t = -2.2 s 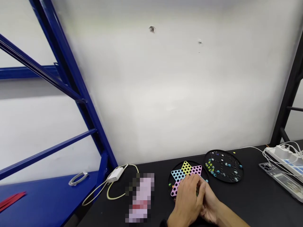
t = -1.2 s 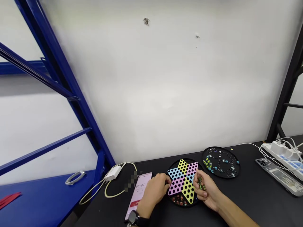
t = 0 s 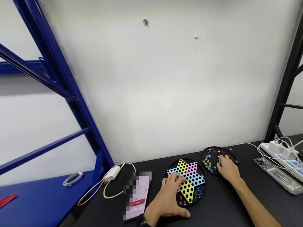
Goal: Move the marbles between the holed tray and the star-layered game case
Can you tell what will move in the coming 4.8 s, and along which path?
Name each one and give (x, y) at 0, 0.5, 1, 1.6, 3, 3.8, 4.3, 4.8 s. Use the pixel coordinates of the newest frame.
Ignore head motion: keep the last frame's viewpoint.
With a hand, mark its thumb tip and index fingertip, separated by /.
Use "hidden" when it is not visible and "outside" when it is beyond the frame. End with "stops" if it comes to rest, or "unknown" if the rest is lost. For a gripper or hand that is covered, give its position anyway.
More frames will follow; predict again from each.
star-layered round game case: (185, 181) (185, 171) (184, 181) (188, 185) (188, 180) (187, 181) (187, 182) (185, 178)
left hand: (188, 217)/(187, 182) (170, 185)/(171, 177) (170, 174)/(169, 173) (171, 177)/(171, 180) (180, 200)/(176, 173) (170, 180)/(172, 180) (170, 174)/(169, 181) (198, 182)/(197, 182)
right hand: (220, 162)/(220, 162) (195, 181)/(193, 177) (184, 212)/(183, 203) (184, 207)/(184, 204) (211, 161)/(211, 162) (193, 182)/(196, 181) (193, 180)/(197, 181) (193, 170)/(191, 191)

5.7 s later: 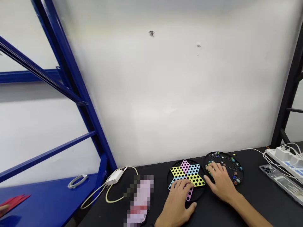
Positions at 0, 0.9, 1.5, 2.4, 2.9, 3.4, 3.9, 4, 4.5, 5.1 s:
left hand: (196, 205)/(197, 187) (195, 200)/(198, 194) stops
right hand: (206, 178)/(205, 174) (199, 196)/(194, 189) (213, 173)/(210, 173) (228, 171)/(228, 173) (230, 157)/(229, 157) unknown

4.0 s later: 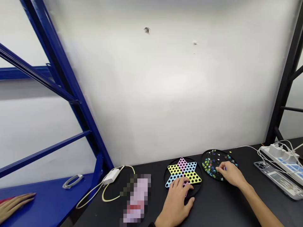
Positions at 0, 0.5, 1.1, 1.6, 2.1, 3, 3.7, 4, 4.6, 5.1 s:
handful of dark blue marbles: hidden hidden (228, 162) hidden hidden hidden (231, 157) (225, 160) (211, 168) (198, 176)
left hand: (191, 200)/(193, 192) (191, 200)/(193, 191) (192, 200)/(193, 192) (192, 201)/(193, 192) (191, 200)/(193, 192) (191, 200)/(193, 191) (191, 200)/(193, 191) (191, 200)/(193, 192) (191, 197)/(191, 181) (195, 201)/(192, 176)
right hand: (218, 167)/(222, 172) (222, 164)/(230, 171) (224, 155)/(224, 158) (214, 159)/(214, 160) (221, 150)/(221, 156) (214, 155)/(215, 161) (232, 151)/(225, 150) (223, 153)/(221, 155) (187, 181)/(188, 184) (193, 171)/(195, 179)

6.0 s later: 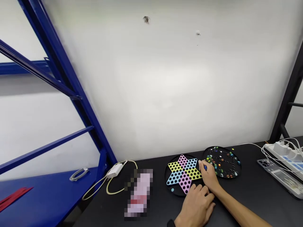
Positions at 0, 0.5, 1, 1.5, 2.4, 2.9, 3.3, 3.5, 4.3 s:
handful of dark blue marbles: (205, 167) (204, 167) (194, 172) (195, 176) (196, 185) stops
left hand: (213, 204)/(212, 201) (193, 188)/(195, 181) (189, 183)/(192, 184) (188, 180)/(189, 186) (191, 180)/(192, 186) stops
right hand: (199, 161)/(202, 171) (197, 160)/(201, 170) (188, 167)/(192, 176) (188, 182)/(188, 184) (213, 164)/(214, 166) (217, 156)/(217, 157) (213, 171)/(216, 172) (216, 172)/(217, 172) (209, 164)/(212, 167)

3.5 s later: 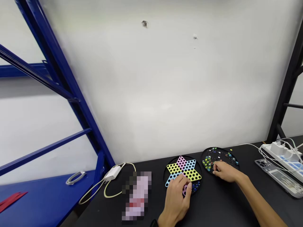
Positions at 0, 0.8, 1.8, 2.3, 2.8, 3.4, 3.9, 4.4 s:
handful of light blue marbles: hidden hidden hidden hidden hidden hidden (240, 154) (229, 156)
left hand: (190, 182)/(192, 188) (190, 183)/(192, 189) (190, 183)/(192, 190) (189, 182)/(192, 191) (188, 182)/(192, 190) (188, 181)/(192, 189) (188, 182)/(192, 190) (192, 189)/(194, 190)
right hand: (215, 172)/(216, 173) (208, 165)/(211, 168) (218, 150)/(217, 155) (207, 158)/(207, 159) (228, 145)/(227, 150) (234, 162)/(237, 164) (233, 150)/(233, 155) (231, 156)/(231, 156)

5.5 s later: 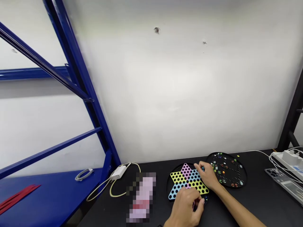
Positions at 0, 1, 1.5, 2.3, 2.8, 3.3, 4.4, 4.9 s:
handful of light blue marbles: (203, 168) (204, 175) (205, 179) stops
right hand: (194, 163)/(203, 172) (195, 170)/(196, 175) (222, 164)/(222, 164) (236, 152)/(236, 156) (232, 159)/(233, 162) (227, 163)/(232, 170) (235, 156)/(241, 169) (218, 165)/(218, 166)

